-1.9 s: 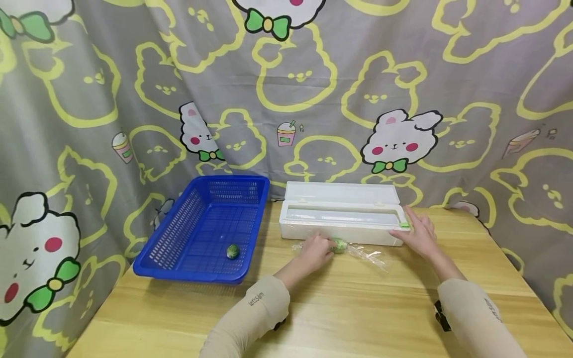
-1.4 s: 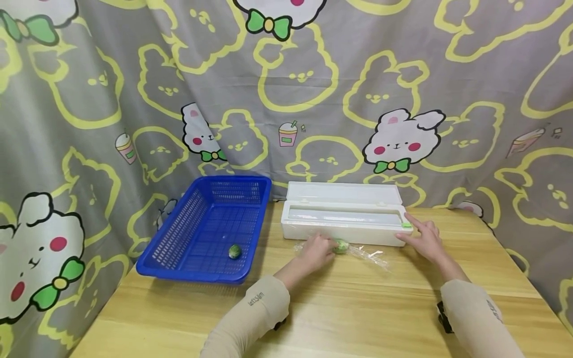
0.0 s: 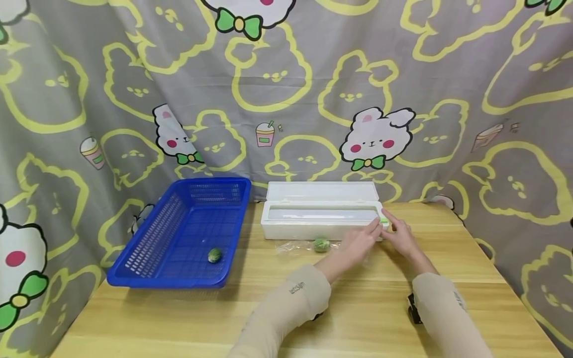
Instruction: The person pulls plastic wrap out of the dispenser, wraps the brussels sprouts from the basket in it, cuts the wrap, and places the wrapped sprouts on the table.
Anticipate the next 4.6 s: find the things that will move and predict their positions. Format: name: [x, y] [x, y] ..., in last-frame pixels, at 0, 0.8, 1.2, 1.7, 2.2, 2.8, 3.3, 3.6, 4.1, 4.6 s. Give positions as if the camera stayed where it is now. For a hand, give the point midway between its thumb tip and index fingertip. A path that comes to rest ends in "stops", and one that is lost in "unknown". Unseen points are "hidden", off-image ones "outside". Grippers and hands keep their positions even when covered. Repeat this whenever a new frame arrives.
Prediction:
clear plastic wrap sheet: [310, 247] [310, 247] [310, 247] [310, 247] [310, 247] [310, 247] [310, 247] [310, 247] [307, 254] [305, 258]
left hand: [375, 237] [383, 232] [384, 233] [380, 234] [343, 230] [272, 226] [274, 225] [281, 221] stops

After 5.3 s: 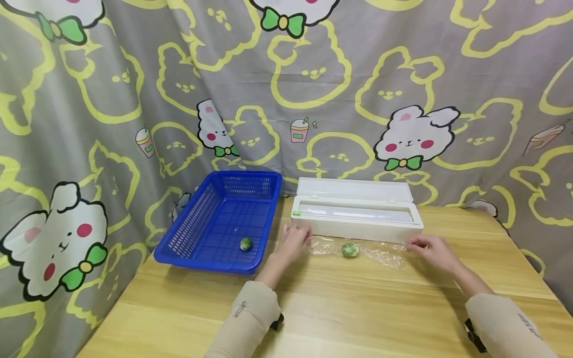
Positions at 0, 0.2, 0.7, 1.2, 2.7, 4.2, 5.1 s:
green brussels sprout: [350, 251] [350, 251] [350, 251] [350, 251] [350, 251] [356, 254] [353, 268]
clear plastic wrap sheet: [356, 251] [356, 251] [356, 248] [356, 247] [365, 250] [365, 265] [358, 282]
left hand: [311, 240] [311, 244] [307, 249] [310, 253] [328, 248] [353, 257] [352, 270]
right hand: [410, 249] [409, 253] [404, 259] [404, 260] [389, 249] [357, 260] [356, 274]

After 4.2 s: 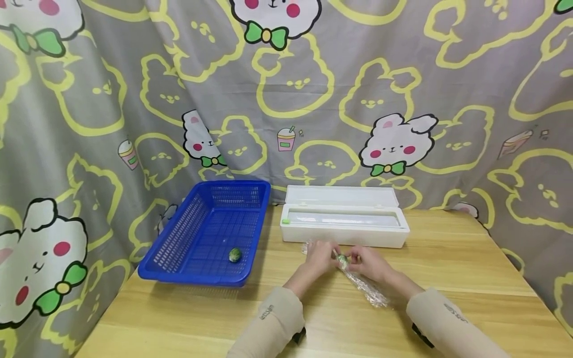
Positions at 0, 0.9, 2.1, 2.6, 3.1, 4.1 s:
green brussels sprout: [343, 261] [341, 274] [340, 282] [338, 283] [338, 288] [340, 289]
clear plastic wrap sheet: [350, 271] [347, 288] [342, 298] [336, 289] [336, 272] [336, 273]
left hand: [342, 263] [342, 276] [339, 285] [339, 284] [335, 282] [338, 277]
right hand: [346, 265] [346, 279] [350, 293] [339, 313] [342, 283] [343, 282]

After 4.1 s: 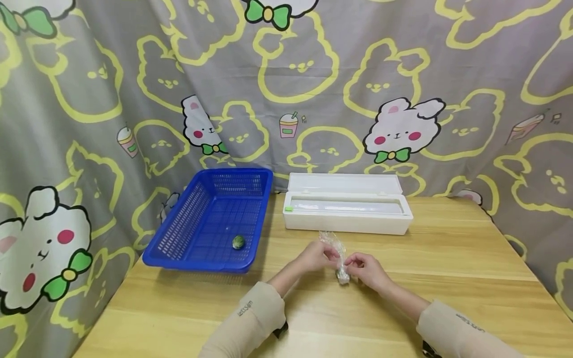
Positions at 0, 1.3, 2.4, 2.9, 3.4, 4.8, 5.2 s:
clear plastic wrap sheet: [339, 262] [340, 261] [345, 266] [345, 270] [341, 277] [345, 281] [343, 276]
left hand: [341, 265] [338, 261] [343, 265] [342, 264] [343, 271] [341, 278] [341, 276]

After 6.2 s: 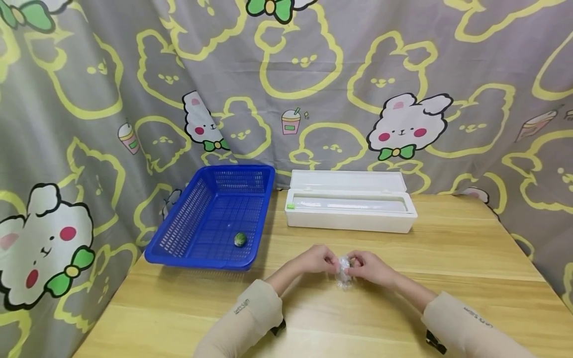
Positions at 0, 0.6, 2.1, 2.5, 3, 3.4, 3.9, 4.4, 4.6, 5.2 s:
green brussels sprout: [345, 275] [345, 285] [347, 271] [346, 272] [347, 273] [347, 272] [347, 274] [347, 276] [347, 277] [360, 271]
clear plastic wrap sheet: [345, 272] [345, 285] [347, 272] [346, 273] [347, 274] [347, 273] [347, 275] [347, 279] [347, 279] [360, 273]
left hand: [338, 273] [341, 288] [349, 278] [347, 278] [346, 279] [346, 280] [345, 282] [337, 270] [328, 262] [312, 248]
right hand: [347, 265] [347, 287] [347, 276] [348, 275] [345, 276] [347, 274] [346, 280] [350, 278] [348, 279] [358, 275]

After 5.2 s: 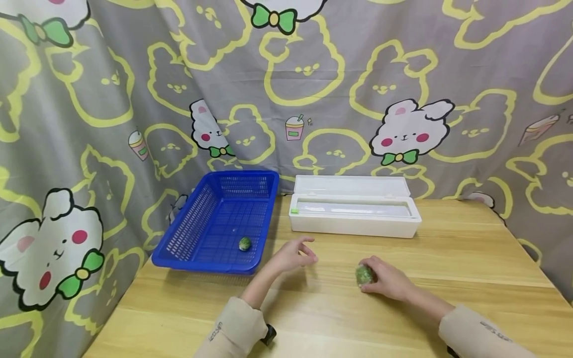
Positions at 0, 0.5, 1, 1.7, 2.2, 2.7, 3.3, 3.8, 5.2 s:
green brussels sprout: [364, 274] [429, 259] [431, 247] stops
clear plastic wrap sheet: [364, 276] [429, 260] [431, 248] stops
clear plastic wrap sheet: hidden hidden hidden hidden hidden [355, 211] [355, 207] [359, 202] [369, 186]
left hand: [317, 252] [317, 250] [315, 242] [304, 219] [305, 211] [308, 209] [309, 210] [308, 198] [310, 169]
right hand: [363, 279] [425, 263] [430, 250] [428, 221] [410, 212] [407, 211] [410, 199] [416, 195] [442, 170]

